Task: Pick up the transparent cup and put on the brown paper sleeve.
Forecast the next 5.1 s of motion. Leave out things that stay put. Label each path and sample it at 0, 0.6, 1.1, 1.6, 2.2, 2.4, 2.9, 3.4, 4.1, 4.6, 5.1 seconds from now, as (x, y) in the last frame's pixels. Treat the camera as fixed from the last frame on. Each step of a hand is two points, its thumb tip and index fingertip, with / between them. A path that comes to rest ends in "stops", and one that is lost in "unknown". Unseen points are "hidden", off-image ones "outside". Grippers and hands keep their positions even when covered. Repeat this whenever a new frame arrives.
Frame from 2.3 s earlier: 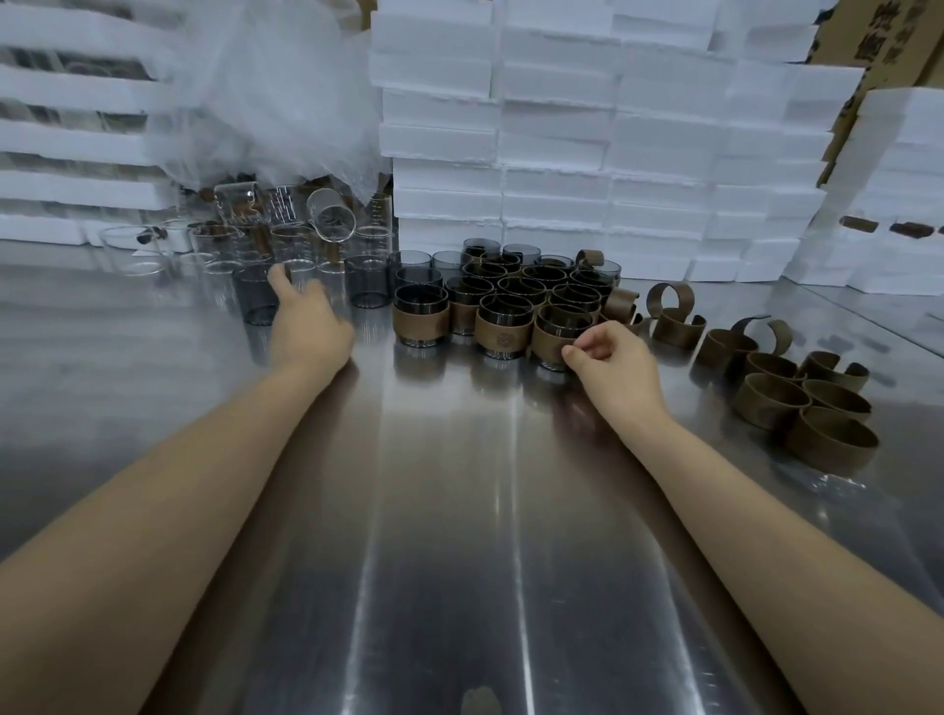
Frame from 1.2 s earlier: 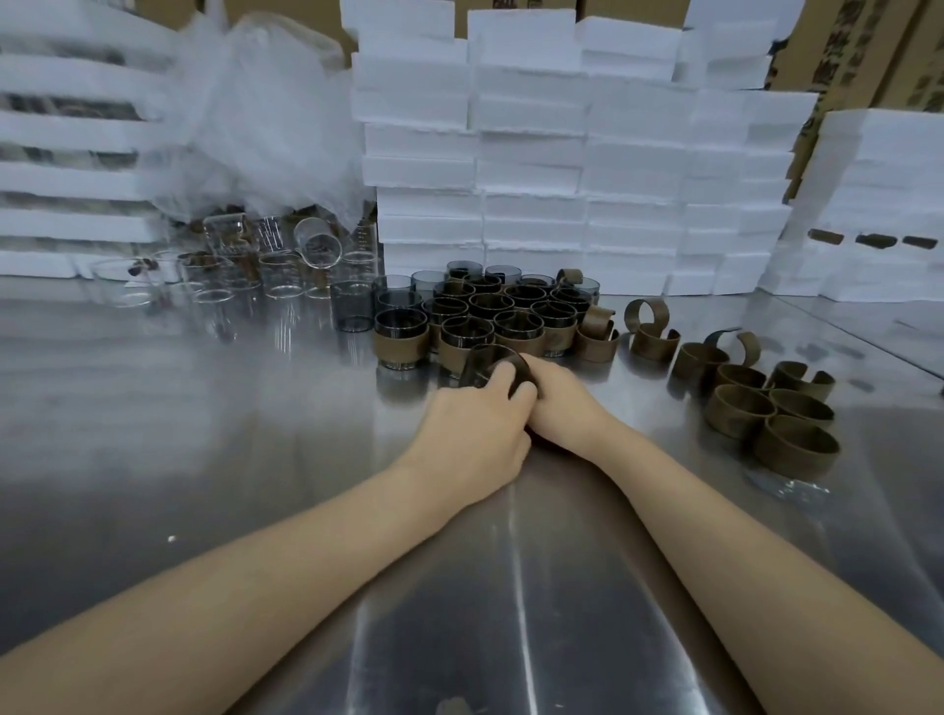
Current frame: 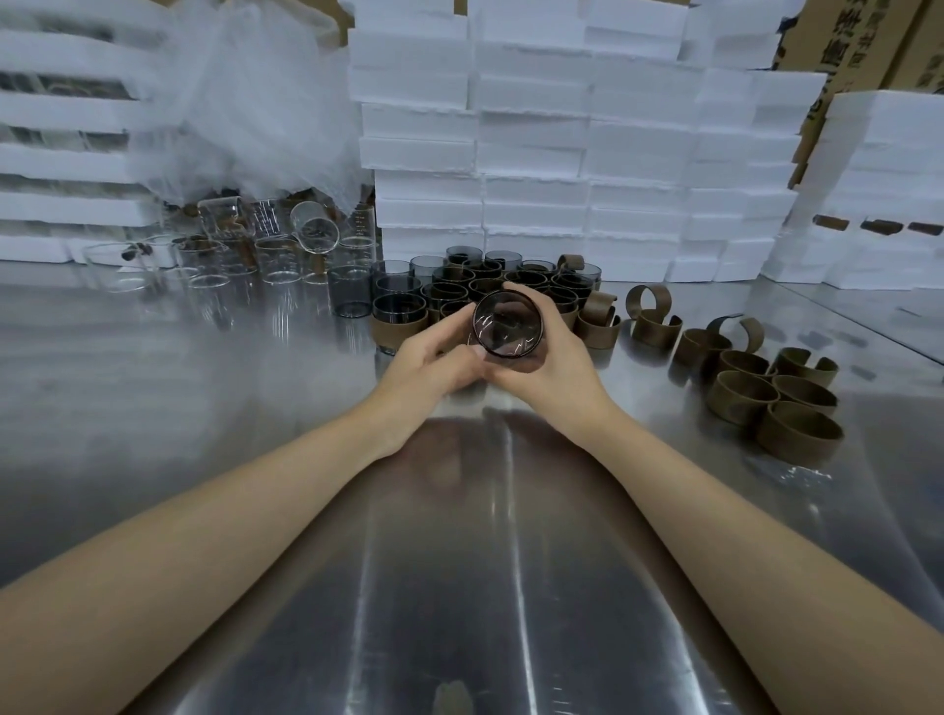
smoky transparent glass cup: (506, 324) (490, 348) (475, 375) (486, 348) (499, 339) (494, 343) (490, 354) (479, 359) (469, 362) stops
left hand: (485, 351)/(490, 308) (465, 322)/(478, 317) (513, 361)/(475, 332) (506, 384)/(478, 315) (456, 317)/(479, 307) (517, 359)/(495, 278) (506, 359)/(502, 312) (484, 325)/(497, 321) (454, 304)/(491, 332) (501, 347)/(493, 334) (468, 310)/(488, 329)
right hand: (479, 366)/(501, 285) (468, 388)/(479, 308) (473, 387)/(454, 316) (475, 393)/(470, 316) (472, 380)/(486, 323) (502, 312)/(458, 338) (499, 313)/(450, 357) (488, 318)/(460, 374) (483, 324)/(445, 372) (482, 328)/(441, 372) (471, 332)/(429, 368)

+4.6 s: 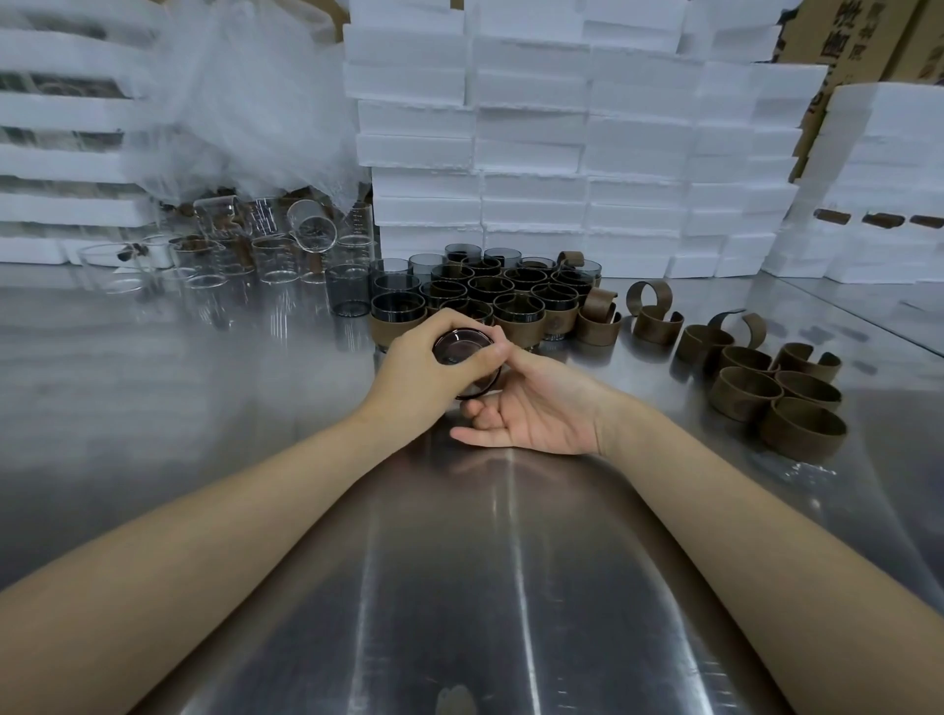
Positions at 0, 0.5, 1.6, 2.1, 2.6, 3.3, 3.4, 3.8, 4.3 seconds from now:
smoky transparent glass cup: (468, 361) (468, 364) (473, 349) (479, 344) (488, 351) (473, 331) (469, 332) (516, 372) (468, 313)
left hand: (502, 345)/(493, 333) (468, 308)/(488, 327) (508, 370)/(454, 269) (504, 378)/(509, 347) (519, 396)/(499, 327) (508, 349)/(471, 323) (507, 352)/(457, 325) (538, 411)/(508, 339) (467, 304)/(473, 320)
right hand: (482, 326)/(440, 371) (471, 330)/(429, 367) (468, 390)/(491, 355) (468, 389)/(496, 343) (470, 374)/(486, 287) (532, 367)/(506, 376) (526, 334)/(492, 327) (550, 295)/(477, 325) (491, 355)/(473, 308)

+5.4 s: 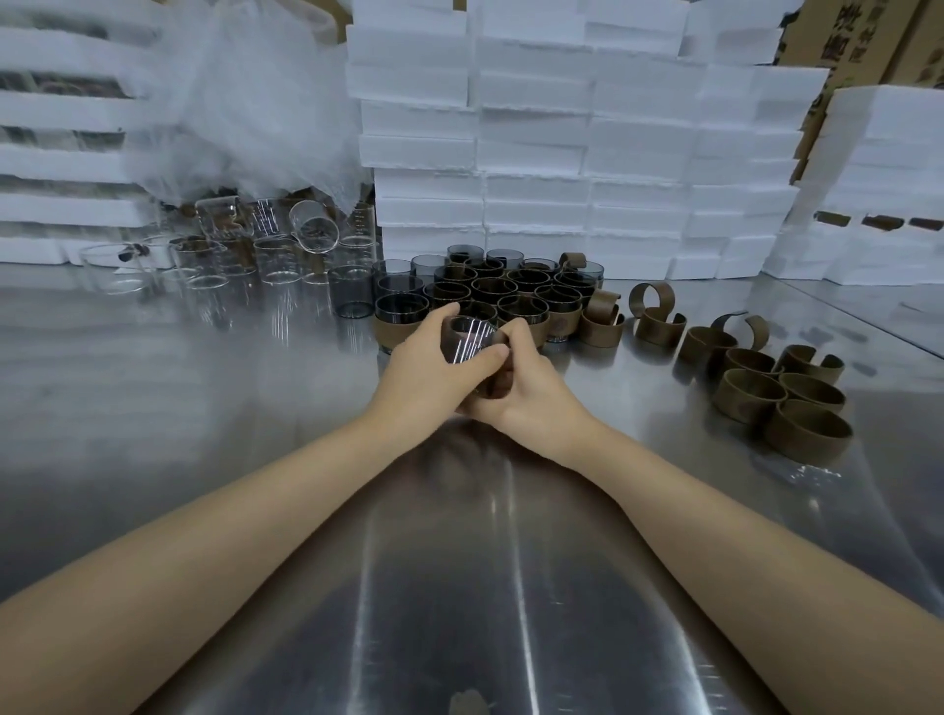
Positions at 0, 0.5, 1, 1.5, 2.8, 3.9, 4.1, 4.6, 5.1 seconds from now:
smoky transparent glass cup: (474, 346) (482, 339) (483, 365) (484, 360) (511, 364) (524, 367) (525, 369) (507, 352) (508, 331)
brown paper sleeve: (749, 395) (749, 395) (749, 395) (749, 395) (518, 351) (533, 367) (532, 369) (511, 349) (512, 323)
left hand: (500, 344)/(461, 296) (512, 361)/(454, 287) (513, 339)/(481, 297) (492, 329)/(506, 329) (519, 373)/(519, 334) (507, 381)/(517, 324) (511, 381)/(518, 326) (494, 366)/(508, 323) (496, 319)/(516, 330)
right hand: (451, 400)/(492, 358) (504, 381)/(490, 325) (669, 346)/(690, 356) (647, 327)/(615, 311) (532, 338)/(553, 370) (551, 359)/(593, 363) (549, 362)/(592, 365) (517, 328)/(531, 347) (539, 287)/(487, 309)

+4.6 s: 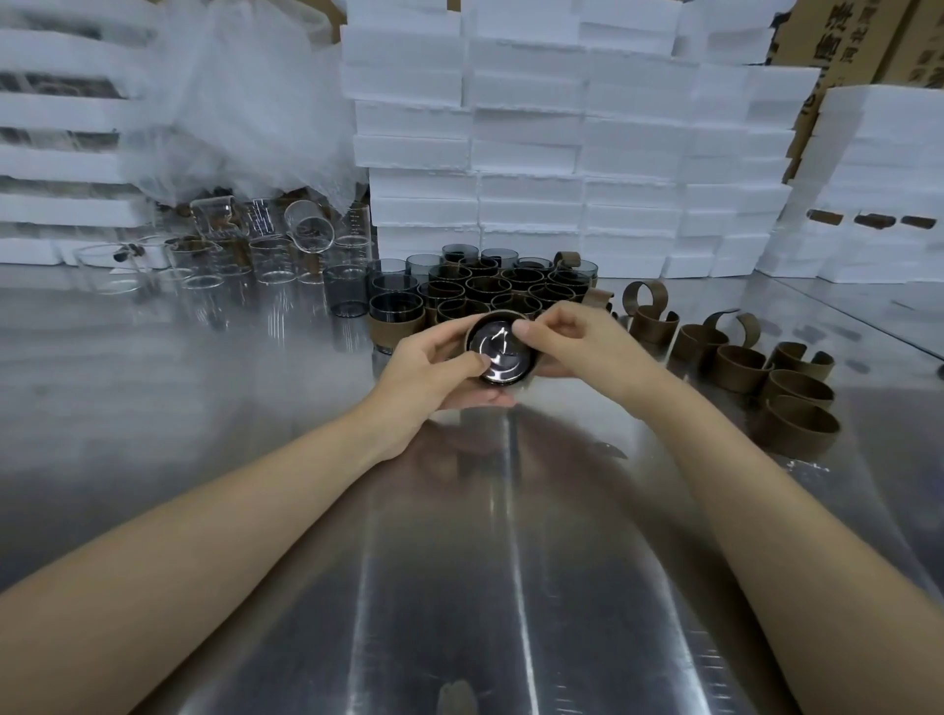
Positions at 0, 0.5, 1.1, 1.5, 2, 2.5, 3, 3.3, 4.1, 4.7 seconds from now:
smoky transparent glass cup: (500, 349) (505, 331) (510, 336) (518, 326) (498, 329) (495, 336) (545, 343) (534, 345) (516, 329) (503, 309)
brown paper sleeve: (501, 346) (500, 319) (500, 339) (507, 329) (488, 330) (486, 338) (541, 348) (528, 352) (510, 343) (501, 338)
smoky transparent glass cup: (388, 277) (388, 277) (388, 277) (388, 277) (388, 277) (388, 277) (388, 277) (388, 277) (385, 277) (387, 330)
left hand: (487, 364)/(501, 321) (487, 317)/(508, 328) (475, 313)/(497, 332) (491, 334)/(494, 314) (461, 380)/(473, 300) (457, 379)/(458, 322) (409, 356)/(432, 311) (356, 338)/(354, 336) (374, 311)/(372, 299) (412, 329)/(379, 361)
right hand: (509, 326)/(524, 345) (530, 285)/(480, 307) (525, 297)/(502, 295) (528, 298)/(494, 304) (512, 304)/(487, 290) (513, 314)/(483, 315) (518, 328)/(557, 312) (513, 341)/(547, 308) (520, 359)/(534, 337) (512, 371)/(505, 350)

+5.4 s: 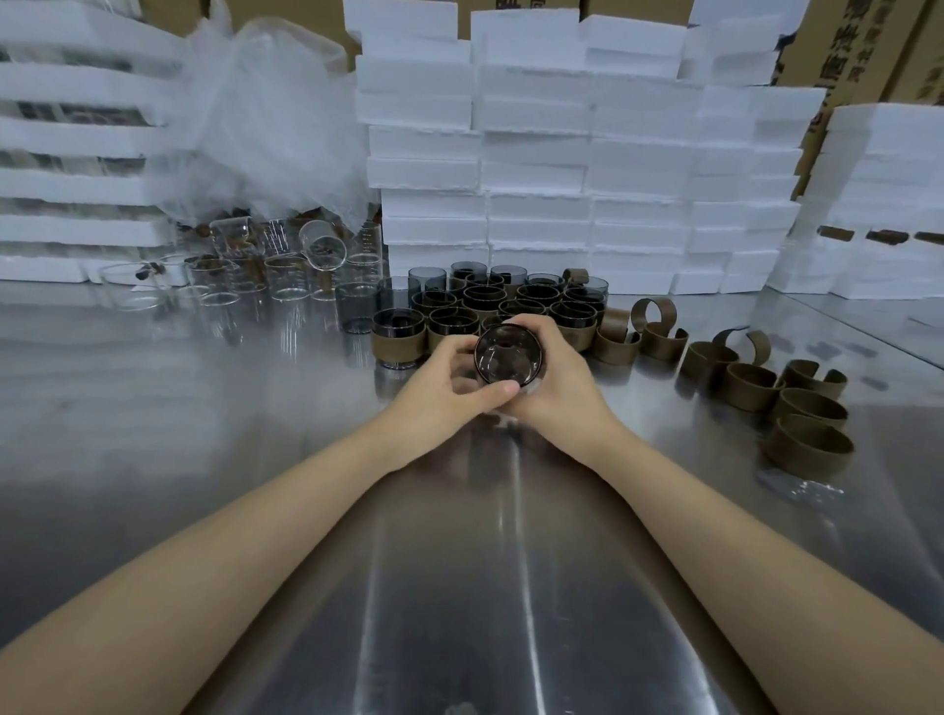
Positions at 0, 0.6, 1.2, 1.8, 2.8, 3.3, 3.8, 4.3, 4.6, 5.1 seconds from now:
smoky transparent glass cup: (509, 357) (508, 366) (497, 374) (483, 395) (508, 365) (501, 378) (496, 383) (485, 385) (484, 386) (473, 377)
left hand: (515, 384)/(494, 344) (493, 390)/(506, 347) (473, 350)/(475, 356) (490, 363)/(473, 357) (476, 368)/(496, 353) (534, 409)/(508, 316) (516, 375)/(516, 327) (527, 405)/(514, 350) (525, 375)/(518, 352) (462, 326)/(494, 347)
right hand: (482, 398)/(505, 328) (482, 415)/(492, 343) (488, 418)/(478, 344) (472, 404)/(456, 346) (483, 415)/(489, 344) (503, 335)/(472, 339) (498, 330)/(452, 360) (491, 345)/(454, 386) (489, 341)/(452, 388) (488, 342)/(463, 386)

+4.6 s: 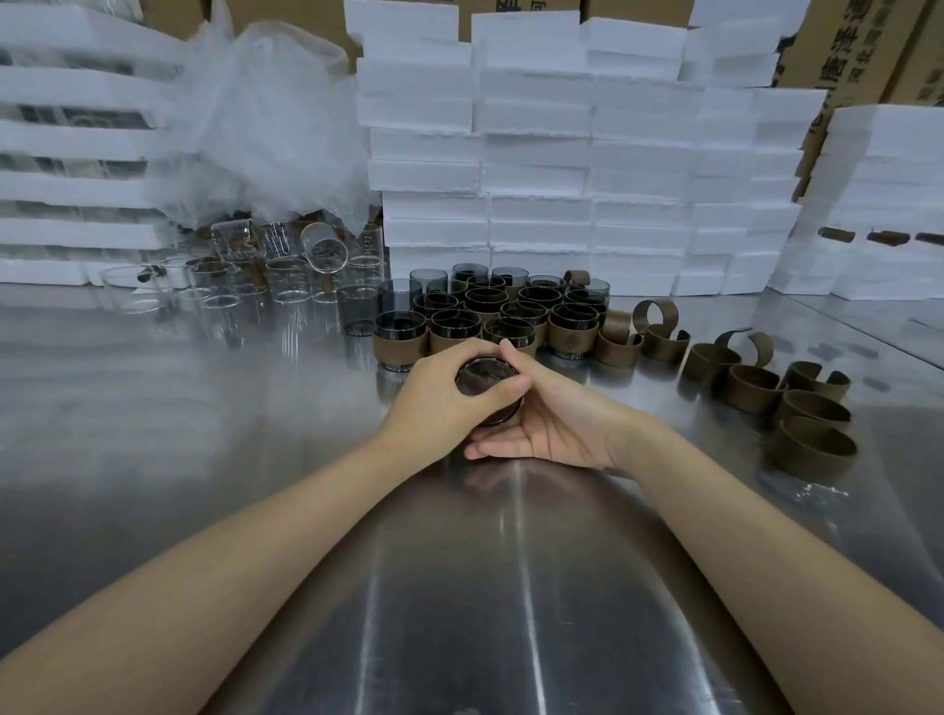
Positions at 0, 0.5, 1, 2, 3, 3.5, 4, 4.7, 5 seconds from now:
smoky transparent glass cup: (488, 389) (476, 380) (488, 369) (477, 383) (479, 364) (488, 365) (473, 352) (466, 340) (477, 347)
left hand: (528, 377)/(521, 355) (464, 329)/(496, 350) (462, 326)/(472, 293) (478, 337)/(504, 349) (512, 372)/(482, 304) (510, 359)/(528, 352) (505, 349)/(506, 353) (462, 318)/(473, 341) (440, 316)/(472, 329)
right hand: (492, 344)/(455, 391) (490, 345)/(466, 389) (505, 342)/(470, 395) (491, 346)/(464, 387) (479, 405)/(499, 367) (517, 408)/(494, 326) (530, 349)/(498, 322) (491, 335)/(457, 335) (466, 392)/(488, 322)

